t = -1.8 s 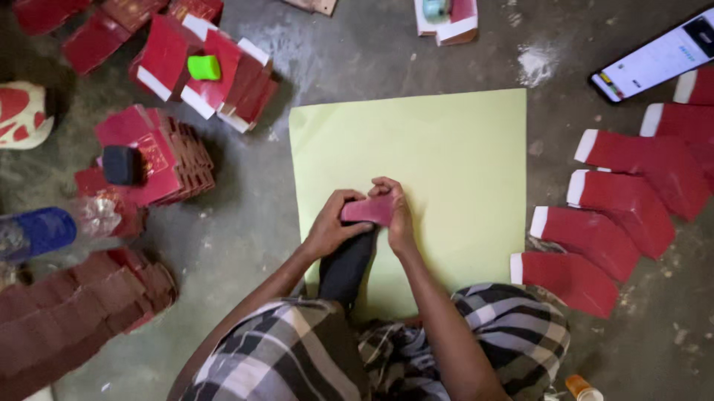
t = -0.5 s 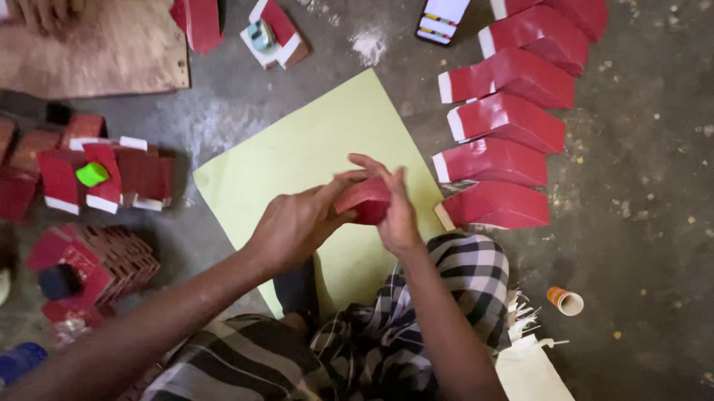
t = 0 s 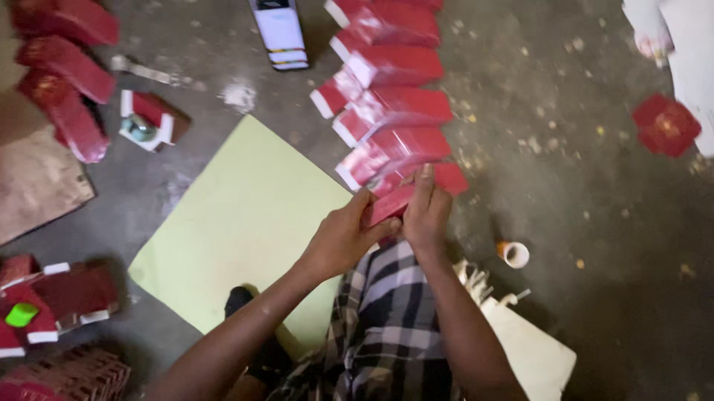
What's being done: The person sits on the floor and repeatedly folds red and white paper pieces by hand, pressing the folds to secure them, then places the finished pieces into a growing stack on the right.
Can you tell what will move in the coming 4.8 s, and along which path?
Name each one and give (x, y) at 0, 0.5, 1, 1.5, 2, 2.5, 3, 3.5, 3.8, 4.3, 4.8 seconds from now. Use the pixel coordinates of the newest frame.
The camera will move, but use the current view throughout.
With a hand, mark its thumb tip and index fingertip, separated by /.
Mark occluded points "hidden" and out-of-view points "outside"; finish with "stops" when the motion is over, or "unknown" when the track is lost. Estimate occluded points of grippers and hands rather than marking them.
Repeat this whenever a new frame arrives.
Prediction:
stack of red paper pieces with white tabs: (389, 205) (428, 229) (428, 221) (415, 216) (421, 198) (459, 128) (450, 132) (449, 128) (444, 131) (441, 124) (440, 114)
left hand: (398, 228)/(376, 213) (435, 235)/(442, 223) (418, 211)/(433, 204) (413, 204)/(425, 195) (422, 177)/(428, 177) (452, 116)/(458, 89) (432, 120)/(451, 104) (424, 123)/(448, 108) (422, 125)/(445, 111) (426, 118)/(445, 108) (419, 129)/(438, 99)
right hand: (428, 174)/(409, 187) (462, 218)/(463, 178) (449, 224)/(487, 182) (432, 202)/(438, 192) (436, 186)/(444, 179) (463, 123)/(466, 122) (456, 120)/(460, 123) (456, 125)/(464, 126) (458, 127)/(463, 131) (456, 129)/(457, 143) (492, 178)/(488, 187)

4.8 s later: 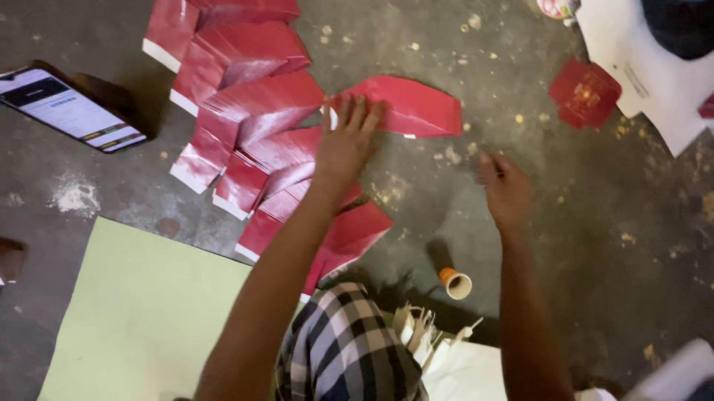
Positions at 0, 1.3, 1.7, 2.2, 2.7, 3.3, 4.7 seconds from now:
stack of red paper pieces with white tabs: (395, 107) (440, 101) stops
orange paper cup: (455, 283) hidden hidden (530, 312) (485, 301) stops
stack of red and white paper pieces: hidden hidden (98, 357) (98, 357) (98, 357) (98, 357) outside
left hand: (375, 145)/(382, 105) (314, 254)/(309, 236) (316, 249)/(312, 233) (300, 254)/(297, 239) (254, 311)/(249, 293) (109, 353)/(115, 333) outside
right hand: (482, 163)/(482, 171) outside/(530, 375) (499, 385)/(540, 342) (504, 326)/(539, 298) (504, 271)/(520, 251) outside outside/(214, 388)

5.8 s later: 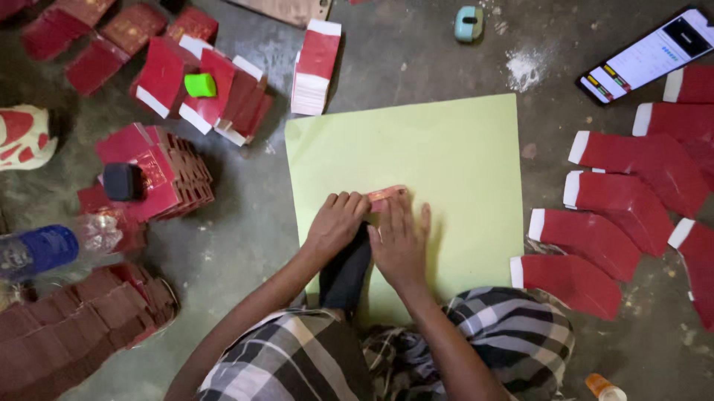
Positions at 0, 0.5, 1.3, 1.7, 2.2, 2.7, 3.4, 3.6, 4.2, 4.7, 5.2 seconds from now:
stack of red and white paper pieces: (382, 198) (398, 210) (419, 227) (422, 219) (428, 215) (400, 217) (396, 231) (393, 222) (388, 213) stops
left hand: (359, 210)/(362, 195) (388, 211)/(394, 207) (398, 228)/(407, 223) (396, 229)/(403, 223) (404, 216)/(410, 205) (384, 214)/(385, 201) (381, 242)/(390, 213) (379, 243)/(391, 213) (380, 240)/(388, 206) (386, 243)/(387, 208) (388, 238)/(387, 202)
right hand: (370, 217)/(382, 185) (404, 215)/(406, 216) (416, 226)/(415, 223) (414, 225)/(419, 224) (424, 222)/(427, 223) (436, 246)/(430, 243) (448, 208)/(442, 201) (441, 198)/(434, 195) (426, 204)/(426, 201) (428, 210)/(435, 202) (433, 190)/(426, 188)

